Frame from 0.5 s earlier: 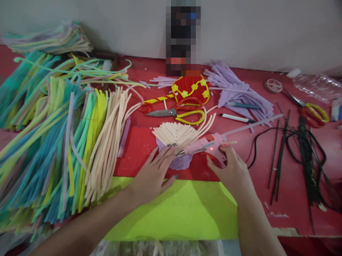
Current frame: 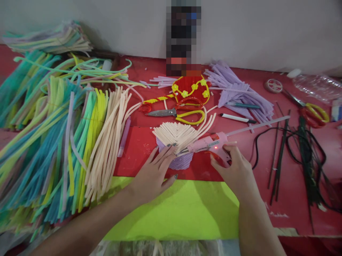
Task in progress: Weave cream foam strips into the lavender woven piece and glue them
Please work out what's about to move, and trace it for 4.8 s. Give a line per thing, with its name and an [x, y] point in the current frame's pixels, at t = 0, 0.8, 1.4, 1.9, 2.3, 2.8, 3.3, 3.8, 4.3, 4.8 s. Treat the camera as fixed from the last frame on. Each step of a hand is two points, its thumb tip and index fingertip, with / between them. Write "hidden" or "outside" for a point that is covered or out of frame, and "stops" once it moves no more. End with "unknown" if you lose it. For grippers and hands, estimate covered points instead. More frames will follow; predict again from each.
pink hot glue gun: [213, 143] [220, 142] [223, 141] [227, 139] [229, 139] [232, 138] [233, 138] [239, 137] [255, 138] [253, 138]
right hand: [212, 156]/[219, 150] [218, 156]/[225, 150] [220, 154]/[229, 148] [224, 154]/[232, 148] [225, 153]/[233, 147] [227, 153]/[236, 147] [227, 152]/[237, 147] [229, 150]/[243, 145] [245, 143]/[260, 144] [213, 150]/[208, 145]

